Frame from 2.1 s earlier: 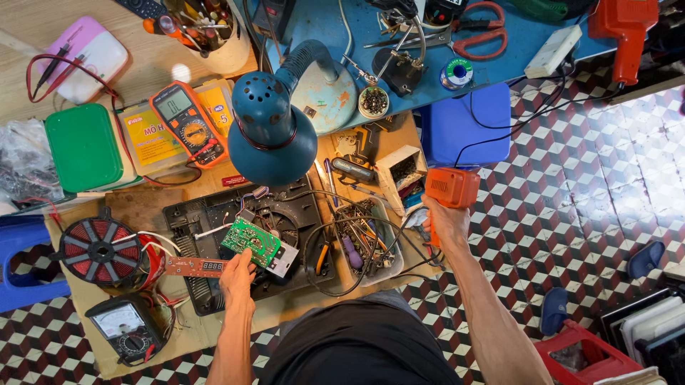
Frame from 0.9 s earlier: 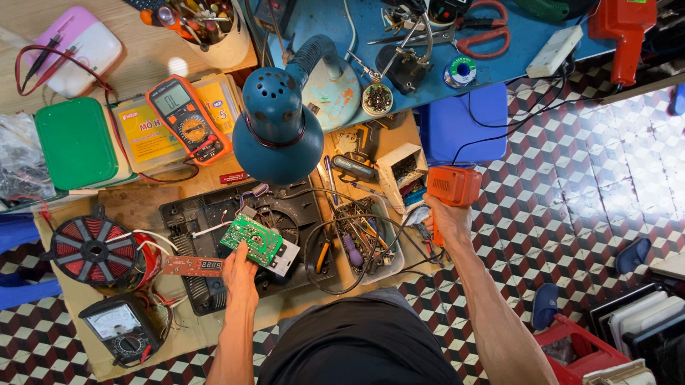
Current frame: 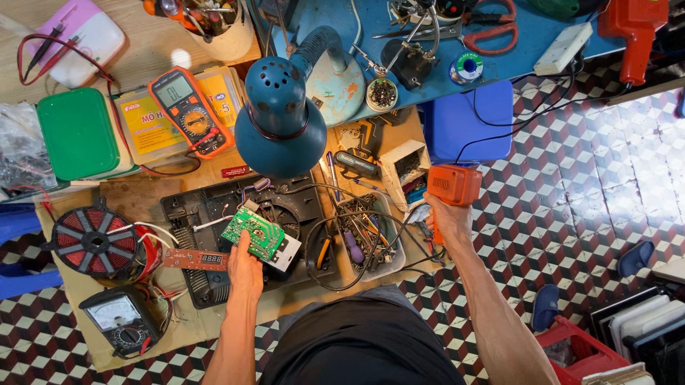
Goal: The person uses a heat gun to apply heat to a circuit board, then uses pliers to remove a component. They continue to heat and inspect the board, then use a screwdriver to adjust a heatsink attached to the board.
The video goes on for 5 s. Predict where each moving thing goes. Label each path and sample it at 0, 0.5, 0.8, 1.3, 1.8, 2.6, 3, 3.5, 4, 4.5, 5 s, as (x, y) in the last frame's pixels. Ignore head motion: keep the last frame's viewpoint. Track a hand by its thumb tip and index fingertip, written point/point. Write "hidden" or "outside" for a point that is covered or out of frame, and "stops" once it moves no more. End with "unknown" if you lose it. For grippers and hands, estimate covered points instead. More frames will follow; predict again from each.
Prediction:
green circuit board with metal heatsink: (261, 238) (263, 238) (259, 243) (281, 222) (303, 219) (295, 214) (294, 211) (308, 207) (312, 208) (310, 208) (285, 206)
orange soldering gun: (452, 189) (452, 183) (456, 195) (382, 232) (407, 245) (373, 220) (371, 224) (379, 221) (376, 220) (375, 223) (375, 232)
left hand: (243, 234)/(247, 229) (237, 235)/(250, 229) (234, 236)/(246, 228) (260, 220)/(278, 215) (282, 207)/(304, 210) (275, 198)/(295, 210) (272, 204)/(295, 200) (287, 219)/(302, 205) (296, 216)/(303, 201) (299, 215)/(306, 200) (263, 220)/(286, 201)
right hand: (424, 194)/(430, 198) (424, 193)/(434, 187) (425, 203)/(437, 191) (354, 254)/(353, 240) (368, 257)/(373, 235) (336, 231)/(339, 217) (335, 234)/(341, 221) (344, 231)/(349, 215) (344, 232)/(345, 218) (340, 236)/(344, 219) (336, 250)/(339, 232)

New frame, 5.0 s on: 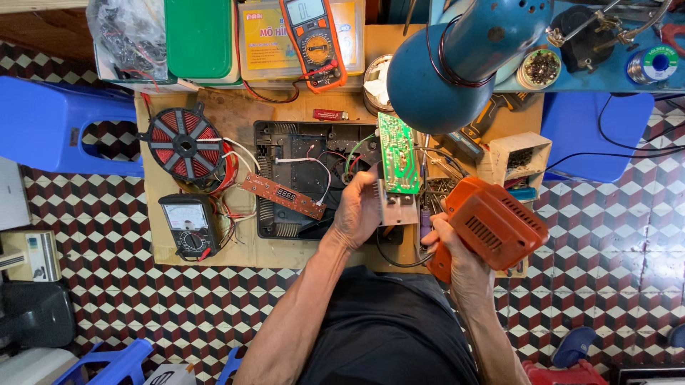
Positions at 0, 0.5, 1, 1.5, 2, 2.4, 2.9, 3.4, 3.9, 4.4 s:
green circuit board with metal heatsink: (398, 167) (378, 157) (388, 150) (389, 151) (392, 152) (399, 151) (400, 151) (403, 153) (408, 150) (408, 151)
orange soldering gun: (491, 225) (480, 226) (480, 217) (480, 211) (481, 211) (485, 212) (488, 210) (489, 211) (493, 206) (493, 204)
left hand: (372, 174)/(398, 162) (331, 150)/(389, 146) (357, 140)/(392, 137) (360, 143)/(396, 139) (363, 145)/(396, 141) (372, 149)/(404, 149) (376, 150)/(405, 150) (385, 158)/(410, 149) (383, 152)/(413, 146) (389, 155)/(410, 148)
right hand: (441, 229)/(445, 211) (431, 231)/(440, 210) (426, 229)/(426, 218) (431, 218)/(431, 213) (421, 230)/(420, 216) (436, 215)/(439, 198) (437, 215)/(438, 198) (441, 213)/(439, 200) (445, 209)/(443, 198) (446, 207)/(448, 199)

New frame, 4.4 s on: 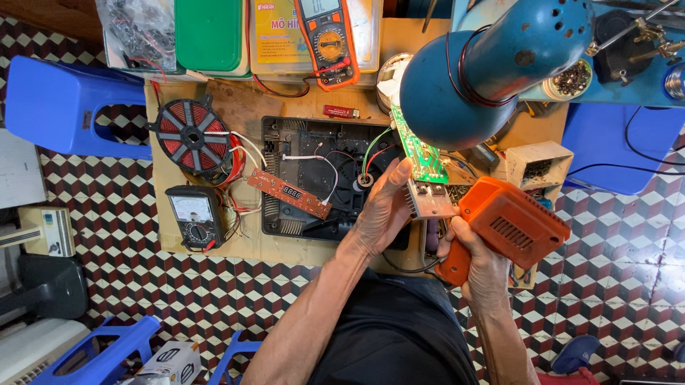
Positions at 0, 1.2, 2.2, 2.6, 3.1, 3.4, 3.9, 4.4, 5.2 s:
green circuit board with metal heatsink: (422, 160) (422, 162) (406, 160) (403, 162) (395, 164) (390, 163) (403, 164) (399, 171) (362, 159)
orange soldering gun: (510, 224) (511, 226) (508, 225) (504, 224) (498, 231) (494, 225) (507, 226) (478, 224) (535, 227)
left hand: (401, 167)/(424, 155) (393, 162)/(427, 154) (376, 153)/(415, 149) (372, 155)/(409, 150) (367, 152)/(411, 154) (363, 152)/(405, 153) (375, 155)/(416, 151) (374, 154)/(406, 150) (335, 150)/(366, 142)
right hand: (457, 222)/(460, 212) (459, 223)/(458, 211) (455, 227)/(450, 212) (450, 226)/(448, 213) (444, 236)/(449, 221) (441, 232)/(444, 222) (454, 226)/(449, 214) (441, 226)/(438, 212) (524, 242)/(564, 240)

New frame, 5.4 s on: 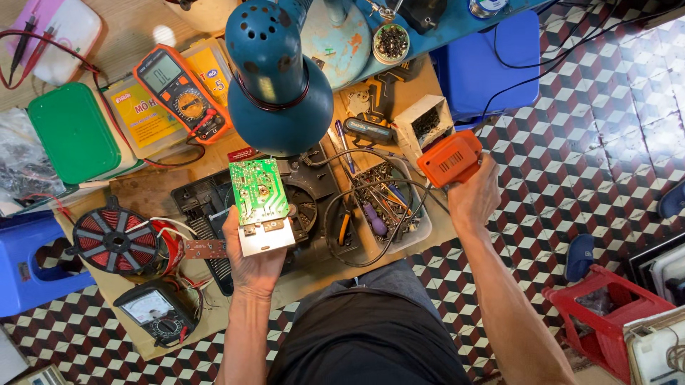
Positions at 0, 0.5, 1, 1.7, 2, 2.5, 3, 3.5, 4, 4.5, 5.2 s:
green circuit board with metal heatsink: (261, 205) (255, 215) (261, 214) (275, 214) (278, 202) (220, 257) (221, 260) (240, 257) (237, 246) (250, 214) (260, 206)
orange soldering gun: (452, 160) (459, 134) (453, 139) (410, 202) (409, 200) (394, 218) stops
orange-handled needle-nose pliers: (347, 225) (347, 225) (347, 225) (347, 225) (347, 225) (347, 225) (347, 225) (355, 215) (393, 294) (313, 240) (297, 231)
left hand: (232, 208)/(258, 190) (225, 217)/(253, 202) (232, 215)/(257, 200) (245, 216)/(268, 196) (247, 205)/(270, 187) (186, 266)/(216, 247) (189, 263)/(221, 246) (207, 254)/(247, 234) (197, 242)/(235, 227) (219, 213)/(249, 205) (231, 210)/(260, 198)
right hand: (454, 175)/(481, 156) (454, 155)/(489, 128) (442, 159)/(479, 133) (421, 221)/(438, 184) (420, 219)/(436, 183) (444, 165)/(445, 156) (343, 240)/(347, 241) (356, 227)/(364, 233) (377, 300)/(372, 272) (310, 254)/(303, 248) (296, 244)/(292, 246)

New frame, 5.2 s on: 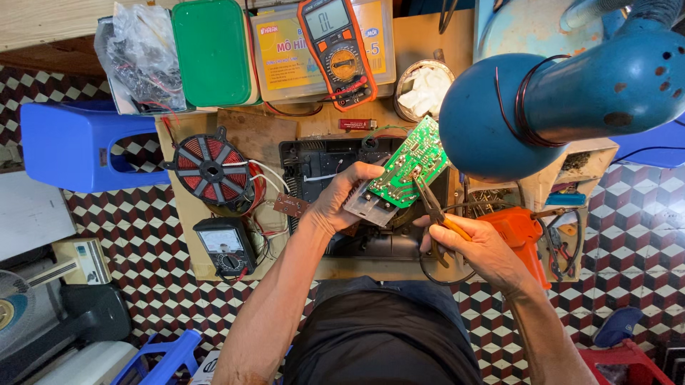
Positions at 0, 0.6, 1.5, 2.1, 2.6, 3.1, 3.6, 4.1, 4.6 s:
green circuit board with metal heatsink: (402, 173) (401, 172) (403, 173) (404, 176) (403, 176) (411, 179) (419, 181) (421, 182) (415, 182)
orange-handled needle-nose pliers: (437, 215) (438, 214) (443, 216) (445, 218) (445, 210) (460, 194) stops
left hand: (375, 169)/(399, 163) (367, 167)/(390, 172) (369, 168)/(394, 175) (372, 173)/(400, 175) (379, 171)/(405, 167) (381, 160)/(419, 161) (390, 159)/(427, 160) (392, 160)/(427, 159) (390, 166)/(419, 163)
right hand: (435, 229)/(418, 225) (440, 225)/(431, 249) (444, 226)/(446, 254) (447, 228)/(450, 256) (446, 224)/(438, 241) (460, 213)/(461, 191) (469, 215)/(469, 183) (467, 216)/(469, 187) (469, 225)/(472, 190)

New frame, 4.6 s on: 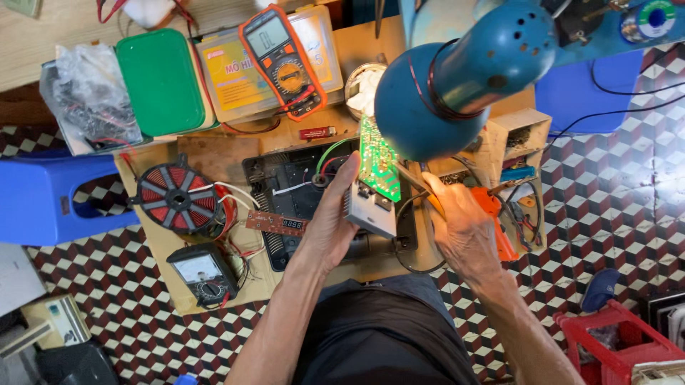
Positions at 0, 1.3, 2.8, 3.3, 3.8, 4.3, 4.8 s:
green circuit board with metal heatsink: (376, 175) (384, 195) (430, 199) (426, 195) (417, 196) stops
orange soldering gun: (490, 210) (489, 214) (558, 201) (538, 197) (537, 209) (547, 215) (548, 226)
orange-handled needle-nose pliers: (423, 188) (437, 249) (437, 249) (437, 249) hidden hidden hidden
left hand: (348, 162)/(379, 159) (364, 193)/(390, 189) (411, 191)/(434, 173) (406, 178)/(428, 163) (401, 186)/(429, 169) (406, 184)/(443, 174) (411, 182)/(444, 161)
right hand: (435, 212)/(432, 178) (506, 238)/(523, 213) (493, 223)/(487, 197) (479, 214)/(476, 190) (477, 221)/(477, 196) (483, 225)/(482, 201) (482, 225)/(480, 203)

